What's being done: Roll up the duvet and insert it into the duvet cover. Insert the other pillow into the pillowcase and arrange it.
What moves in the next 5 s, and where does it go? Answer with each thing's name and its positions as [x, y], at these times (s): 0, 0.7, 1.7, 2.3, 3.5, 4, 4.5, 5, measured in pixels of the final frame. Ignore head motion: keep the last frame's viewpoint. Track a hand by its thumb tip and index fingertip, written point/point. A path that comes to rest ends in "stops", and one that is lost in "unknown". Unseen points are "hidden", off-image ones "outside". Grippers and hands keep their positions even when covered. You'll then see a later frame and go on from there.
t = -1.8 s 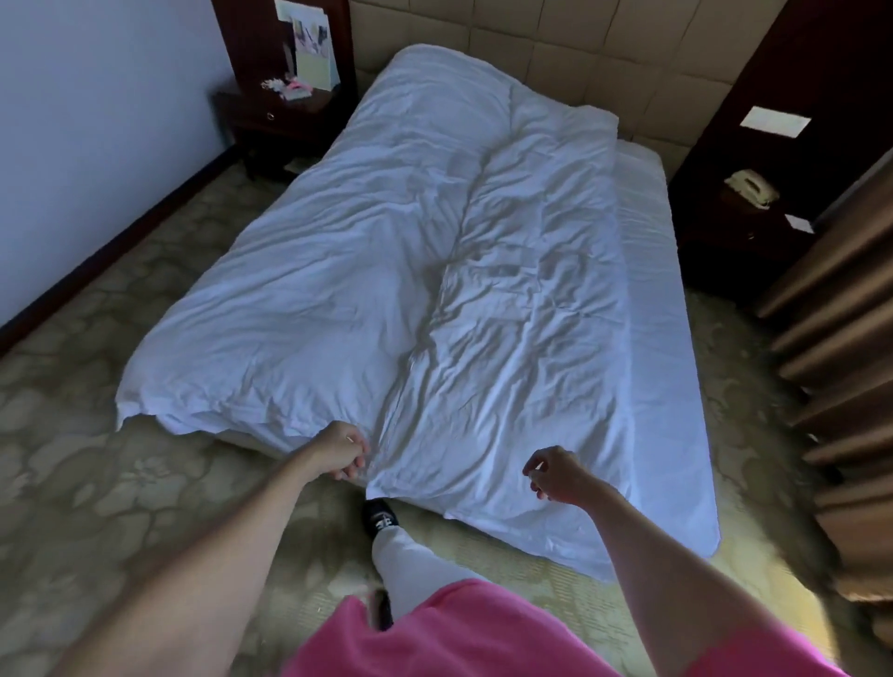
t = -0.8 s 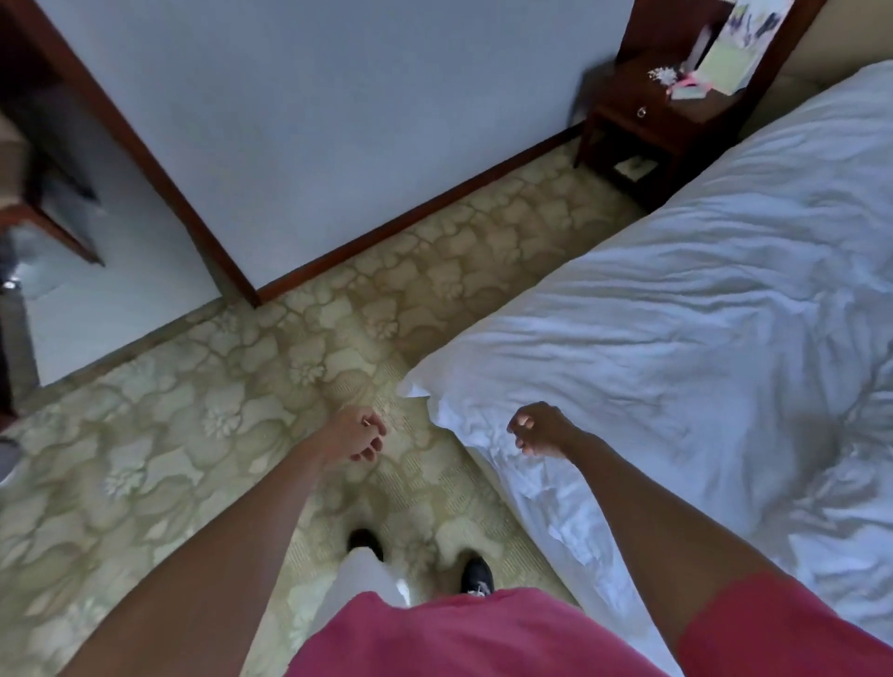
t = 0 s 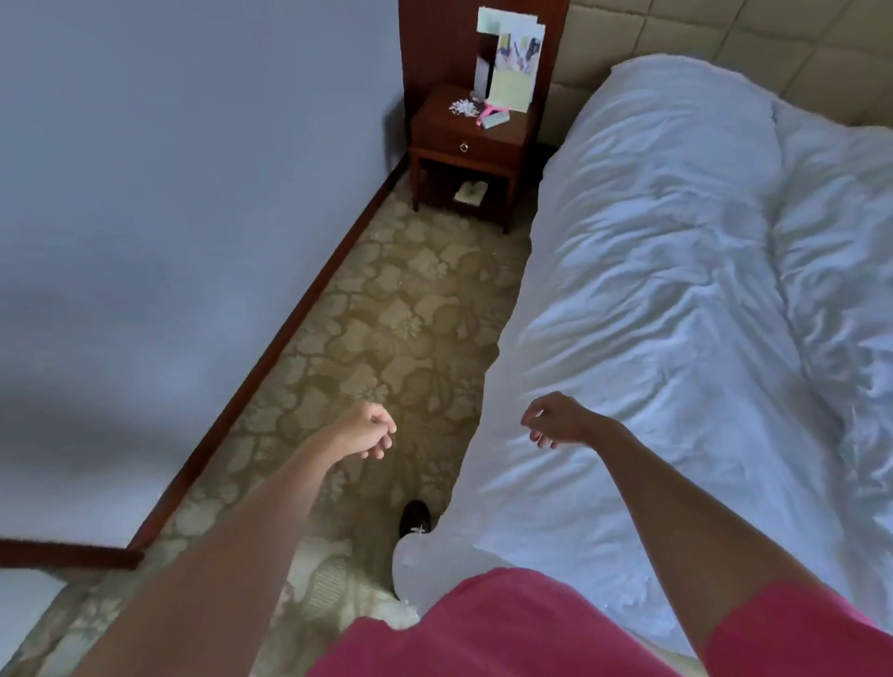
white duvet: [712, 321] [712, 321] [712, 321] [712, 321] [783, 171] [790, 168] [766, 149] [749, 113]
left hand: [377, 424]/[390, 436] [394, 224]/[398, 235] [586, 89]/[586, 95] [672, 74]/[670, 80] [774, 140]/[796, 130] [766, 145]/[775, 143] [741, 117]/[753, 117] [689, 92]/[695, 96]
right hand: [531, 421]/[527, 427] [500, 234]/[497, 242] [651, 144]/[644, 143] [718, 119]/[711, 121] [781, 175]/[804, 175] [777, 171]/[774, 169] [731, 108]/[749, 126] [673, 102]/[712, 111]

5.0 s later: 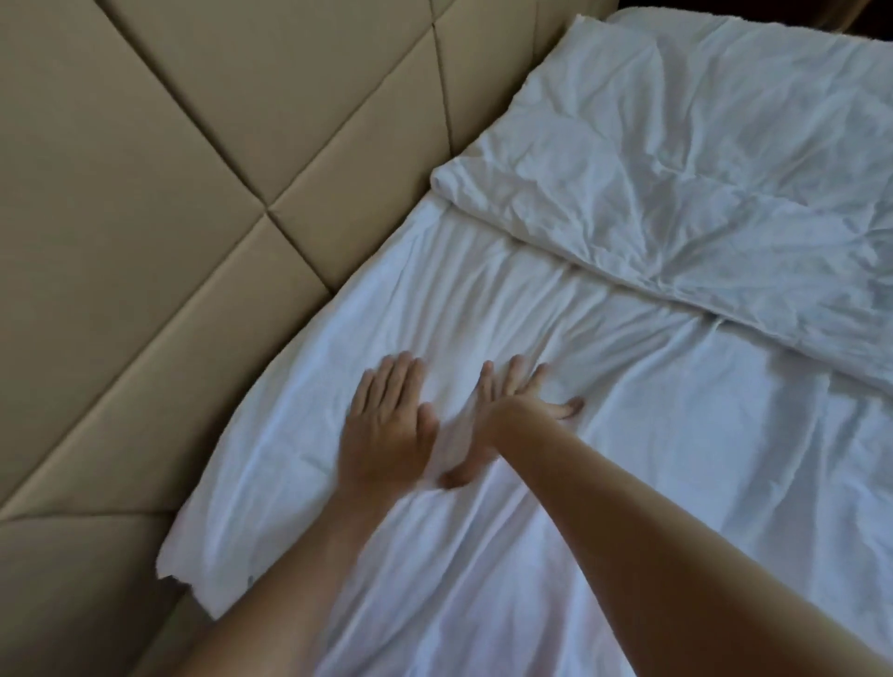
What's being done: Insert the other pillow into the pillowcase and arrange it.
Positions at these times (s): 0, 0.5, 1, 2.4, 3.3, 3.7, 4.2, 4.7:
white duvet: [642, 321] [609, 345] [639, 398] outside outside outside outside outside
left hand: [420, 409]/[413, 375] [299, 554]/[202, 515] outside unknown
right hand: [441, 474]/[496, 357] [435, 512]/[484, 385] [422, 612]/[427, 587] unknown

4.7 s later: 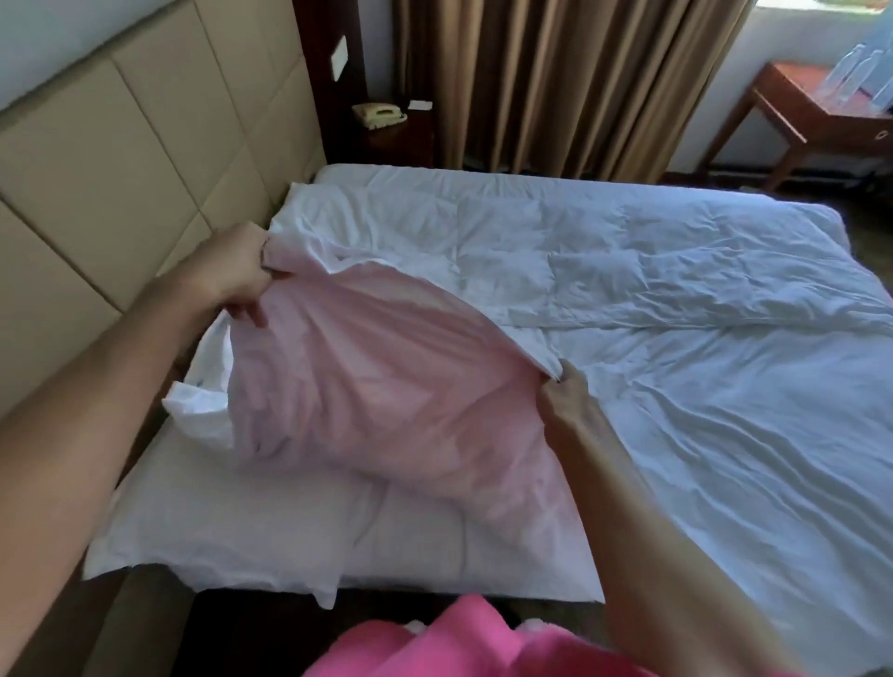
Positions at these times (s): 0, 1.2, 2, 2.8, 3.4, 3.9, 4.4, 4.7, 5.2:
white duvet: [614, 363] [437, 157] [486, 182] [570, 310] stops
left hand: [275, 284]/[282, 287] outside [324, 139]/[310, 142] [338, 186]/[335, 199] [318, 277]/[322, 289] [459, 395]/[461, 408] [640, 481]/[636, 490] outside/[889, 617] [828, 555]/[817, 564]
right hand: [553, 385]/[537, 371] [473, 57]/[467, 53] [463, 152]/[472, 158] [463, 199]/[462, 206] [510, 275]/[506, 286] [690, 467]/[679, 473] outside outside outside

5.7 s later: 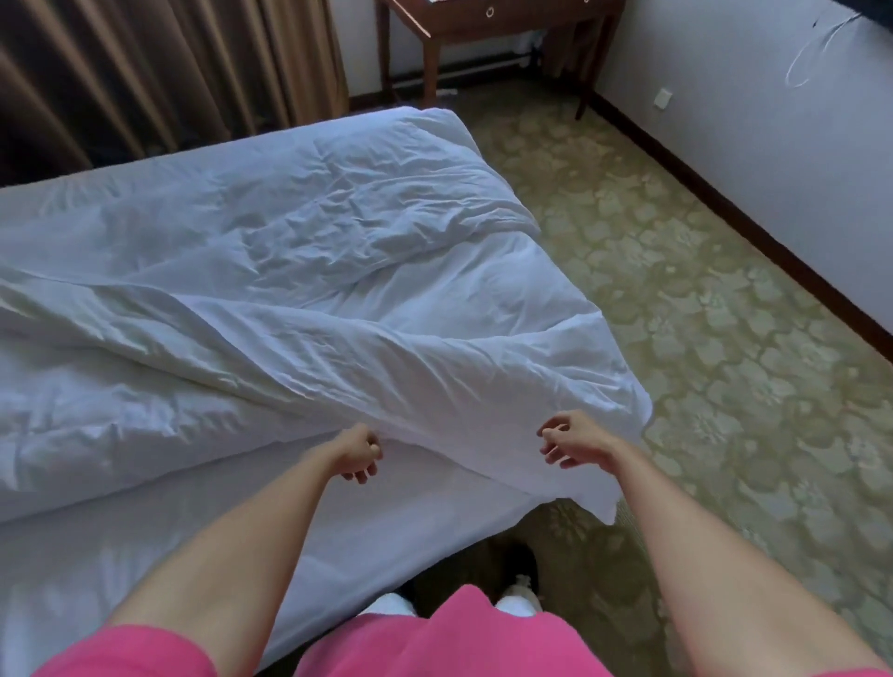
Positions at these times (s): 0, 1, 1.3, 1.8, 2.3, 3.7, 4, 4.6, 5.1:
white duvet: [328, 321] [328, 321] [328, 321] [328, 321] [328, 321] [437, 260] [434, 231] [403, 205] [354, 198]
left hand: [369, 448]/[378, 459] [495, 554]/[510, 556] [605, 629]/[622, 626] [628, 561]/[638, 556] [570, 489]/[567, 487] [700, 256]/[703, 267] [693, 210]/[707, 216] [618, 67]/[630, 69] [539, 29]/[550, 18]
right hand: [548, 430]/[541, 437] [552, 424]/[552, 433] [613, 453]/[610, 462] [606, 456]/[588, 454] [557, 426]/[517, 407] [674, 269]/[664, 277] [664, 223]/[660, 233] [603, 73]/[610, 67] [517, 44]/[523, 41]

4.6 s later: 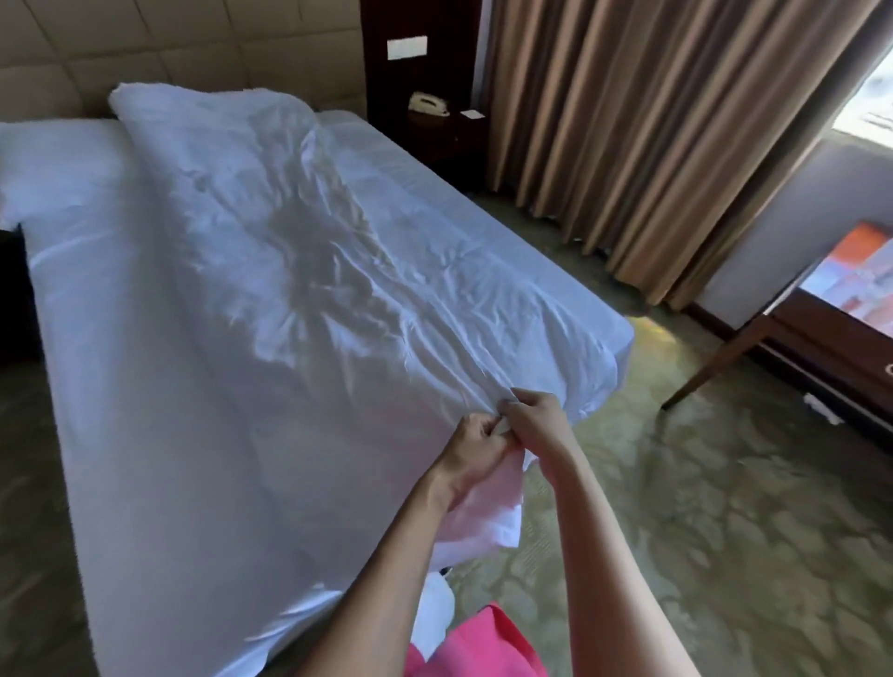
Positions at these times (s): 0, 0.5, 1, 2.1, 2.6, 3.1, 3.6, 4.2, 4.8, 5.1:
white duvet: [349, 293] [403, 236] [431, 211] [576, 189] [303, 317] stops
left hand: [519, 429]/[518, 449] [604, 324]/[611, 322] [579, 237]/[572, 240] [679, 293]/[685, 289] [712, 303]/[722, 298] [696, 191]/[700, 192] [655, 152]/[658, 156] [559, 111]/[566, 110] [487, 91]/[492, 90] [464, 74]/[467, 77]
right hand: [508, 411]/[509, 413] [590, 319]/[584, 317] [547, 237]/[538, 250] [629, 236]/[649, 237] [692, 277]/[697, 285] [690, 181]/[702, 183] [663, 151]/[672, 152] [573, 108]/[574, 112] [496, 84]/[498, 87] [470, 63]/[471, 67]

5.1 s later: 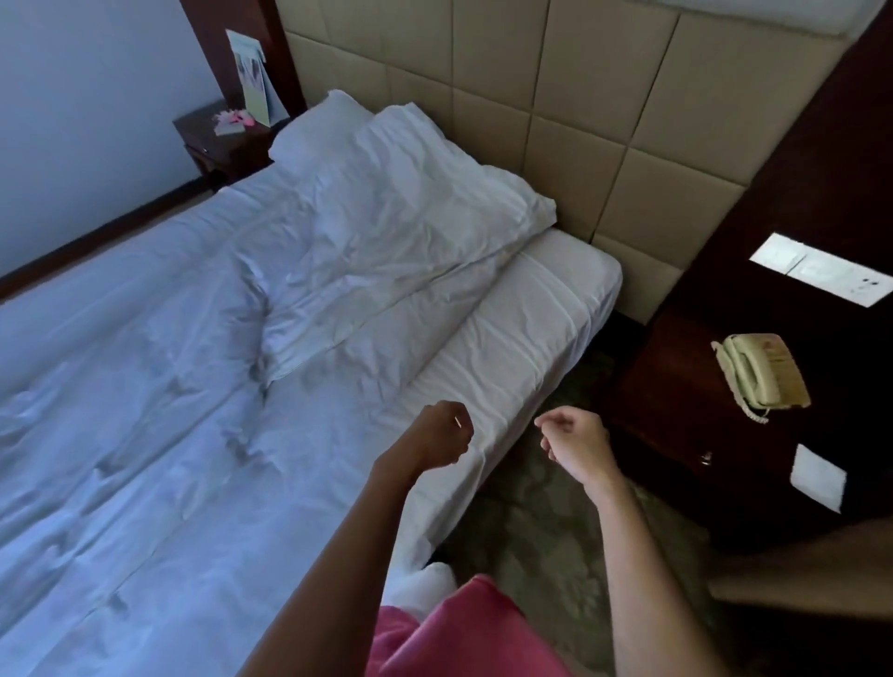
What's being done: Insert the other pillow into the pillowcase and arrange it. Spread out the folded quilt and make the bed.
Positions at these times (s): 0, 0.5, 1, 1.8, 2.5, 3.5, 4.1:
white duvet: [237, 391] [237, 391] [237, 391] [237, 391] [431, 196] [444, 199] [471, 170]
left hand: [462, 424]/[467, 436] [567, 282]/[570, 293] [512, 248]/[516, 252] [464, 268]/[442, 249] [502, 214]/[502, 213] [519, 210]/[510, 209] [532, 164]/[522, 163]
right hand: [548, 423]/[538, 431] [617, 301]/[605, 303] [569, 231]/[565, 231] [480, 233]/[489, 226] [520, 172]/[523, 156] [529, 181]/[538, 188] [531, 148]/[513, 164]

